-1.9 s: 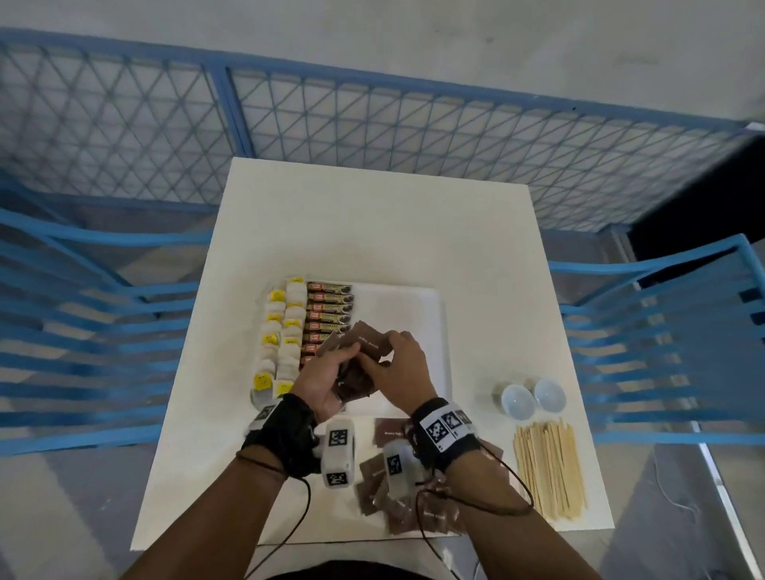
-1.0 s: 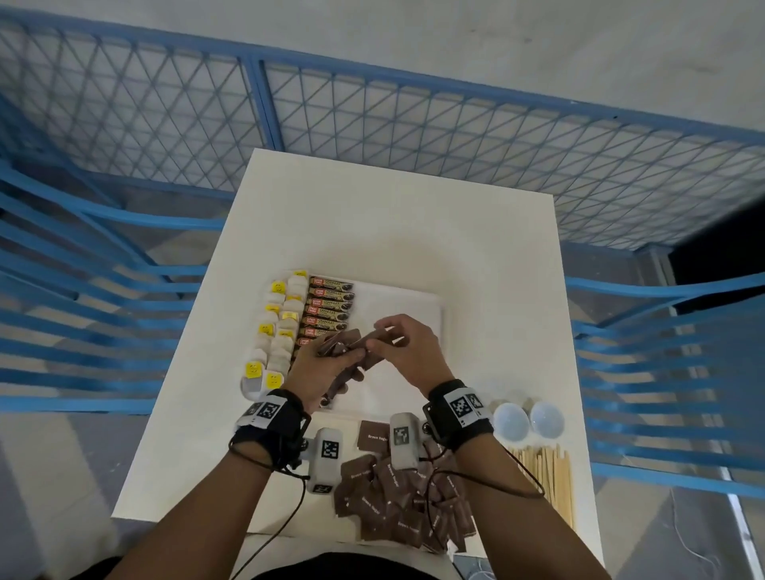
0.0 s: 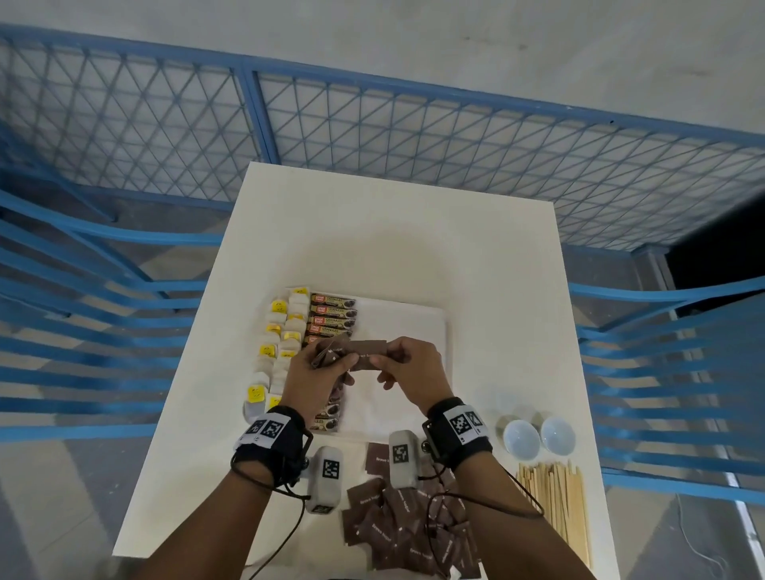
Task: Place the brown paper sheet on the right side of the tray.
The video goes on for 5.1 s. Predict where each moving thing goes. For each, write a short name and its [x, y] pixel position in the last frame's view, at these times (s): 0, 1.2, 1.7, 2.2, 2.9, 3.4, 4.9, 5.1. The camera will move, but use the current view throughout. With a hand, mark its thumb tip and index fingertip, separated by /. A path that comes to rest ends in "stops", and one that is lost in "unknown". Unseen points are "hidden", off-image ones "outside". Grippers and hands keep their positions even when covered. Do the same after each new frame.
stack of brown paper packets: [331, 361] [314, 341] [323, 335] [327, 347] [327, 350] [327, 345] [322, 349] [327, 358]
brown paper packet: [368, 354] [371, 308] [370, 299] stops
brown paper packet: hidden hidden hidden [351, 337] [362, 333] [359, 333] [371, 311] [371, 311]
left hand: [353, 357]/[348, 343] [323, 331]/[332, 332] [328, 330]/[338, 331] [336, 332]/[340, 337] [346, 341]/[346, 347] [346, 340]/[344, 343] [334, 341]/[338, 344] [340, 343]/[345, 349]
right hand: [374, 360]/[382, 359] [373, 312]/[383, 313] [363, 311]/[364, 313] [359, 323]/[354, 327] [370, 334]/[374, 340] [361, 333]/[368, 337] [356, 319]/[357, 318] [333, 325]/[334, 324]

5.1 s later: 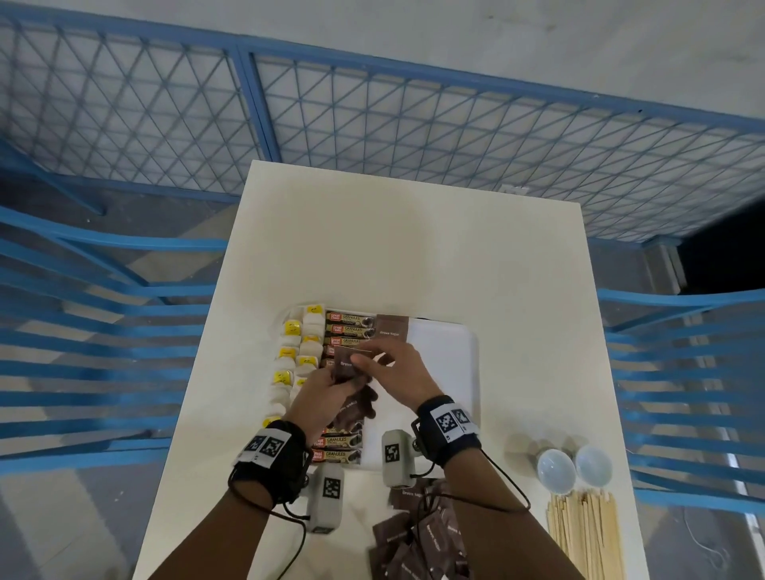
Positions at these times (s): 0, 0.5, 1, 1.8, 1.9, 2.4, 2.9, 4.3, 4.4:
stack of brown paper packets: [350, 392] [343, 400] [350, 399] [350, 393] [350, 392] [329, 393] [335, 395] [345, 403] [345, 404]
brown paper packet: [349, 362] [369, 366] [378, 375] [370, 361] [372, 359] [391, 340] stops
left hand: [365, 375]/[369, 381] [353, 366]/[359, 370] [364, 370]/[363, 369] [366, 374]/[364, 371] [363, 371]/[363, 369] [344, 376]/[345, 379] [346, 373]/[350, 375] [346, 393]/[363, 372] [355, 379]/[366, 370]
right hand: [356, 355]/[356, 353] [376, 358]/[377, 356] [377, 362]/[376, 361] [379, 371]/[381, 372] [381, 368]/[386, 370] [395, 345]/[403, 346] [392, 345]/[406, 347] [378, 363]/[378, 367] [381, 360]/[379, 364]

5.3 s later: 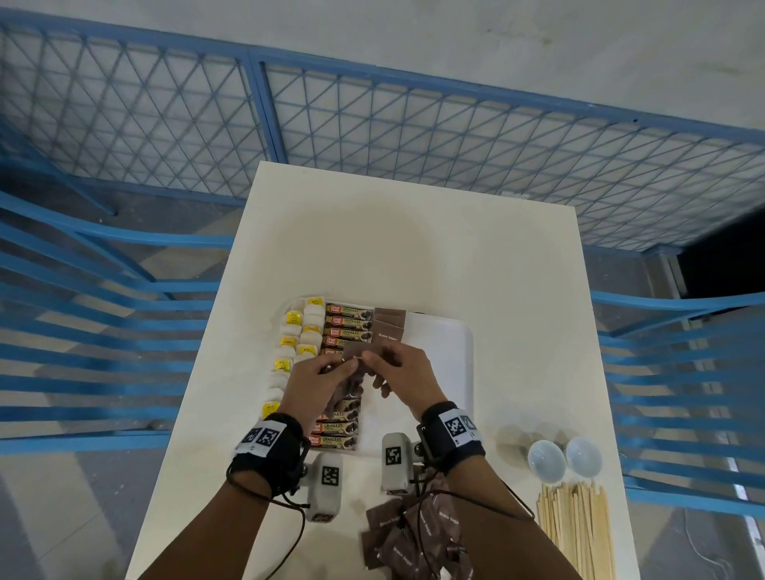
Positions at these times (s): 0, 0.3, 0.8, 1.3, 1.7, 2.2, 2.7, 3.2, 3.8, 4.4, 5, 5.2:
stack of brown paper packets: [343, 384] [347, 383] [343, 379] [324, 385] [326, 386] [331, 390] [342, 385] stops
brown paper packet: [363, 354] [365, 352] [363, 353] [386, 341] [386, 341] [385, 341] [386, 334] stops
brown paper packet: hidden hidden hidden hidden hidden hidden [349, 365] [353, 366] [360, 369] [359, 368] [363, 355] [373, 354]
left hand: [356, 361]/[356, 366] [357, 359]/[357, 364] [351, 357]/[355, 362] [333, 365]/[340, 380] [335, 363]/[343, 373] [337, 382]/[347, 366] [350, 361]/[349, 361] [343, 365]/[348, 366] [344, 359]/[349, 367] [346, 358]/[349, 360] [352, 366]/[351, 363] [348, 365]/[349, 365]
right hand: [367, 353]/[368, 355] [369, 358]/[369, 360] [376, 361]/[379, 363] [390, 348]/[398, 354] [390, 347]/[399, 351] [395, 345]/[403, 347] [356, 361]/[359, 362] [364, 357]/[363, 356] [361, 370]/[364, 347] [369, 358]/[364, 363] [363, 367]/[367, 367] [373, 363]/[381, 371]

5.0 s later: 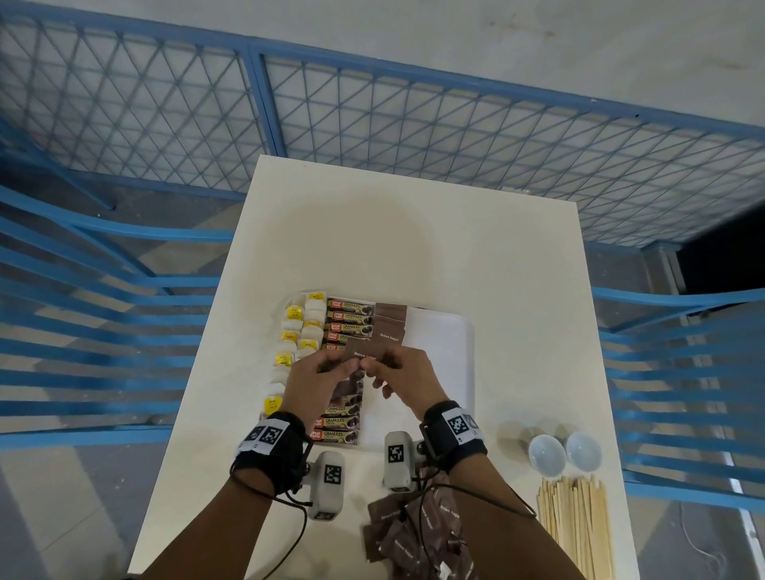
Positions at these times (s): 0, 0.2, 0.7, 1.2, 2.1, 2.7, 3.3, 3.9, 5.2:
stack of brown paper packets: [342, 383] [340, 382] [327, 380] [328, 381] [339, 372] [340, 385] [341, 384] [336, 388] [327, 387]
brown paper packet: [365, 349] [374, 348] [387, 342] [387, 341] stops
brown paper packet: hidden hidden hidden hidden [344, 361] [353, 355] [364, 372] [360, 365] [385, 349]
left hand: [354, 361]/[353, 358] [349, 359]/[351, 360] [335, 360]/[337, 361] [336, 363]/[339, 362] [343, 369]/[345, 355] [355, 369]/[348, 364] [348, 359]/[348, 358] [348, 368]/[345, 367] [333, 378]/[340, 370]
right hand: [365, 361]/[369, 362] [375, 358]/[382, 365] [387, 352]/[399, 348] [386, 348]/[403, 343] [379, 342]/[382, 343] [363, 350]/[363, 356] [361, 368]/[362, 366] [376, 350]/[368, 360] [386, 354]/[403, 352]

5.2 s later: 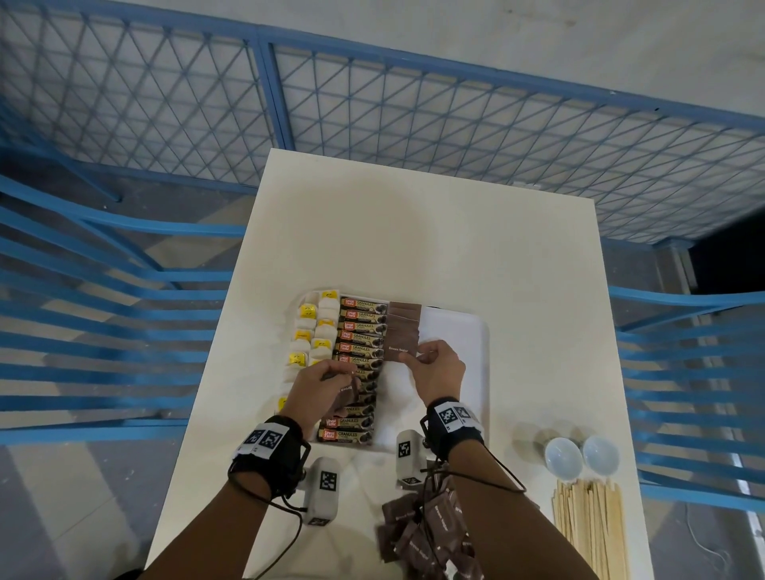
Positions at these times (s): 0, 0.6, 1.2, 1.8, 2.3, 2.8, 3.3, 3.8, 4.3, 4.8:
stack of brown paper packets: [342, 387] [352, 385] [356, 394] [357, 391] [354, 387] [356, 390] [349, 394] [342, 389] [351, 389] [361, 396]
brown paper packet: hidden [364, 374] [372, 370] [374, 370] [372, 375] [378, 366] [395, 356] [399, 357] [400, 356] [400, 349]
left hand: [348, 378]/[355, 370] [361, 373]/[358, 367] [364, 377]/[364, 371] [369, 370]/[366, 367] [359, 360]/[362, 371] [369, 374]/[367, 376] [355, 375]/[360, 375] [349, 375]/[354, 375] [351, 394]/[362, 372] [373, 381]/[375, 378]
right hand: [401, 354]/[418, 353] [368, 366]/[372, 369] [377, 373]/[377, 372] [376, 373]/[373, 369] [378, 361]/[374, 366] [392, 354]/[385, 366] [399, 364]/[407, 366] [401, 365]/[413, 372] [409, 360]/[418, 368] [374, 371]/[374, 371]

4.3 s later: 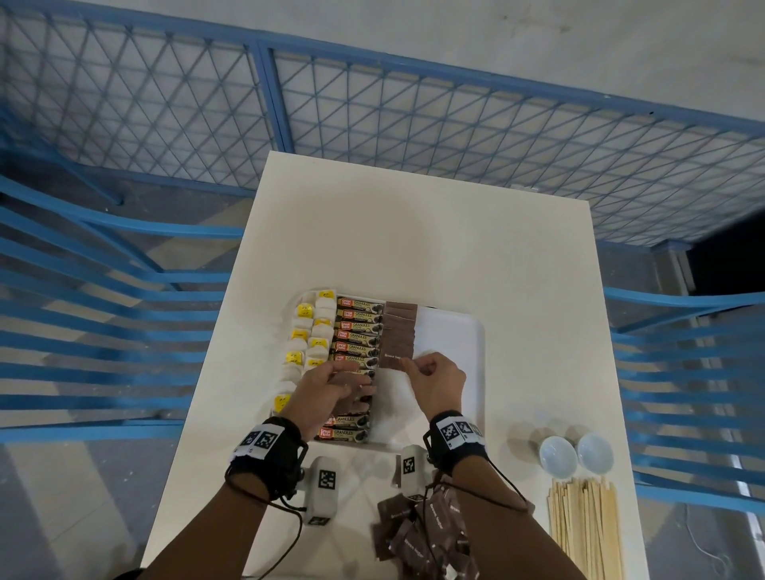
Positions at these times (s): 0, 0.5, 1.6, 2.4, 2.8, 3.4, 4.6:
stack of brown paper packets: [347, 387] [356, 394] [350, 396] [342, 392] [340, 394] [343, 392] [356, 406]
brown paper packet: hidden [367, 380] [373, 369] [395, 363] stops
left hand: [347, 392]/[358, 370] [368, 378]/[370, 376] [358, 383]/[364, 382] [338, 393]/[350, 382] [342, 402]/[353, 380] [342, 397]/[353, 378] [362, 386]/[367, 386]
right hand: [404, 359]/[413, 367] [369, 369]/[369, 369] [386, 374]/[386, 380] [403, 374]/[408, 371] [398, 371]/[408, 380] [395, 375]/[409, 382] [383, 384]/[382, 390]

